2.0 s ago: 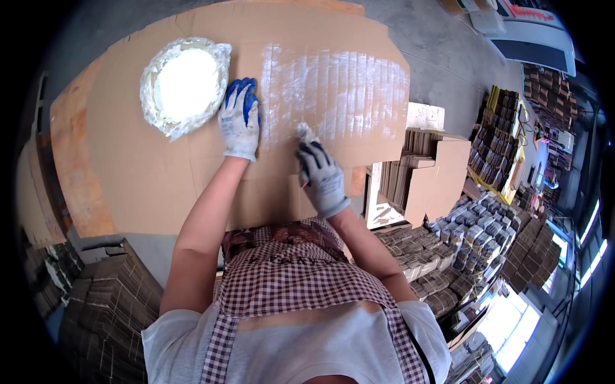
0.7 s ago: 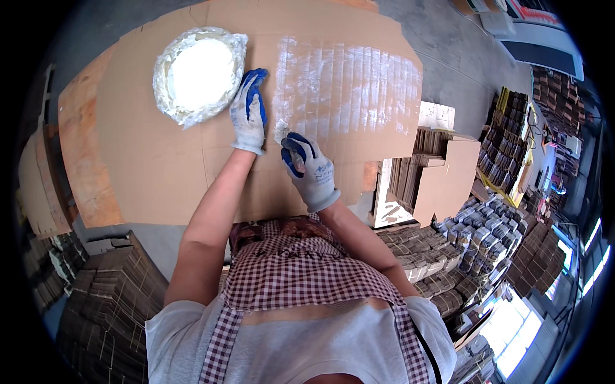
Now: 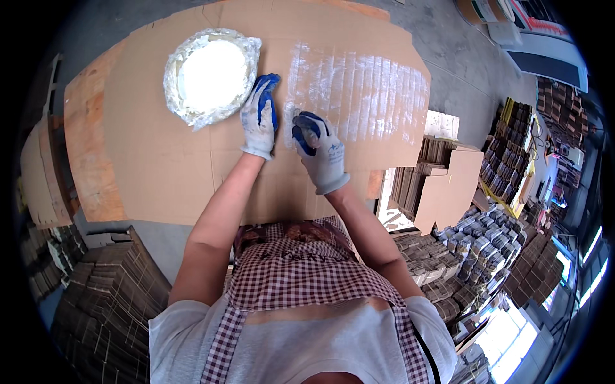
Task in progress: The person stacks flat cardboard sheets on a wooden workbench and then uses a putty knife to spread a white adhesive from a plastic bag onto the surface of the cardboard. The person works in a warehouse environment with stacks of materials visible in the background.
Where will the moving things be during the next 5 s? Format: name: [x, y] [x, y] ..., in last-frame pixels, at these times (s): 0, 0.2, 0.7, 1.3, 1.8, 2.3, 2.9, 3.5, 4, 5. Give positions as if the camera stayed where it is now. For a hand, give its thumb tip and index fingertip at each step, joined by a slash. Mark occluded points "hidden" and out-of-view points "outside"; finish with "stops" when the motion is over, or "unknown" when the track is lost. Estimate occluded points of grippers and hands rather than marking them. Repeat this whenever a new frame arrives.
glue brush with red-tipped handle: [307, 131] [309, 120] [316, 83] [319, 48] [310, 142] [332, 152] [330, 114] [402, 139] [347, 161] [396, 155]
left hand: [269, 96]/[276, 81] [269, 96]/[276, 80] [273, 96]/[277, 81] [275, 96]/[278, 80] [272, 96]/[277, 81] [268, 95]/[274, 81] [271, 96]/[273, 80] [268, 95]/[273, 79] [336, 204]/[341, 186] [334, 200]/[342, 180]
right hand: [297, 138]/[300, 120] [300, 130]/[304, 110] [302, 94]/[309, 75] [306, 57]/[316, 43] [300, 150]/[307, 130] [318, 158]/[327, 141] [318, 120]/[330, 102] [401, 140]/[410, 133] [338, 167]/[352, 153] [388, 156]/[402, 150]

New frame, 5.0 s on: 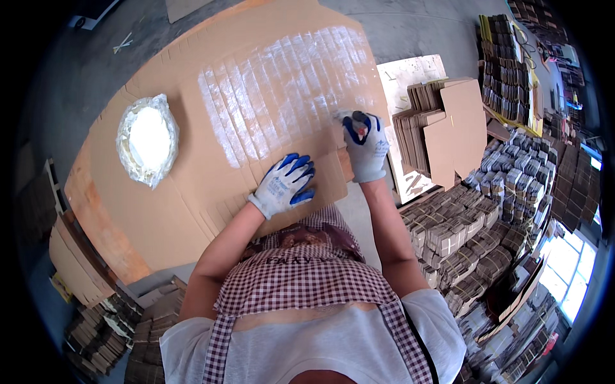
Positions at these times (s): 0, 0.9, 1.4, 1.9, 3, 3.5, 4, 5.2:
glue brush with red-tipped handle: [353, 123] [291, 121] [304, 91] [290, 110] [286, 60] [274, 54] [268, 44] [293, 70]
right hand: [346, 128]/[357, 115] [290, 129]/[294, 109] [298, 99]/[311, 86] [279, 116]/[285, 97] [270, 63]/[277, 62] [263, 60]/[264, 48] [261, 44]/[277, 38] [282, 82]/[290, 66]

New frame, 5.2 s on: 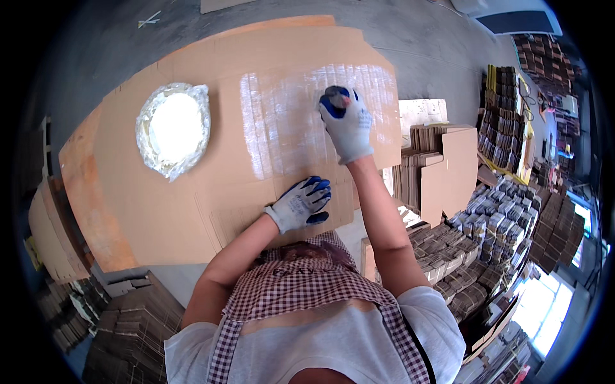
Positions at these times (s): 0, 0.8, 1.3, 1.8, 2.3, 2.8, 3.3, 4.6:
glue brush with red-tipped handle: [334, 99] [364, 167] [350, 165] [345, 164] [373, 161] [371, 155] [382, 126] [422, 143]
left hand: [325, 216]/[328, 195] [320, 215]/[326, 193] [322, 216]/[327, 194] [319, 218]/[324, 194] [339, 225]/[345, 201] [353, 208]/[358, 182] [358, 208]/[364, 183] [399, 196]/[403, 182]
right hand: [322, 107]/[332, 94] [362, 180]/[361, 166] [351, 181]/[348, 165] [342, 179]/[340, 161] [369, 170]/[374, 154] [370, 162]/[371, 148] [380, 137]/[383, 120] [417, 143]/[426, 138]

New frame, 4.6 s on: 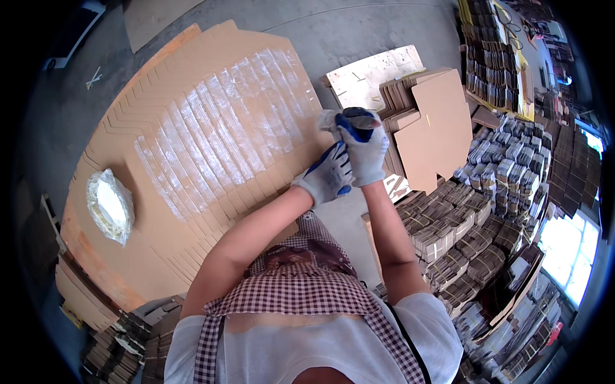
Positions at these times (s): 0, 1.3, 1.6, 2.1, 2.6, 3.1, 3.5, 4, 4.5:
glue brush with red-tipped handle: [348, 121] [306, 141] [329, 102] [323, 95] [332, 85] [310, 61] [302, 49] [292, 40] [286, 50]
left hand: [354, 184]/[357, 165] [349, 164]/[358, 155] [357, 162]/[358, 156] [357, 165]/[356, 160] [355, 172]/[349, 165] [359, 170]/[345, 165] [361, 170]/[347, 164] [356, 170]/[351, 165] [356, 172]/[356, 164]
right hand: [340, 123]/[354, 112] [311, 157]/[298, 139] [324, 114]/[323, 95] [319, 105]/[320, 86] [326, 94]/[330, 76] [303, 68]/[308, 53] [296, 55]/[307, 40] [283, 39]/[299, 32] [274, 55]/[291, 47]

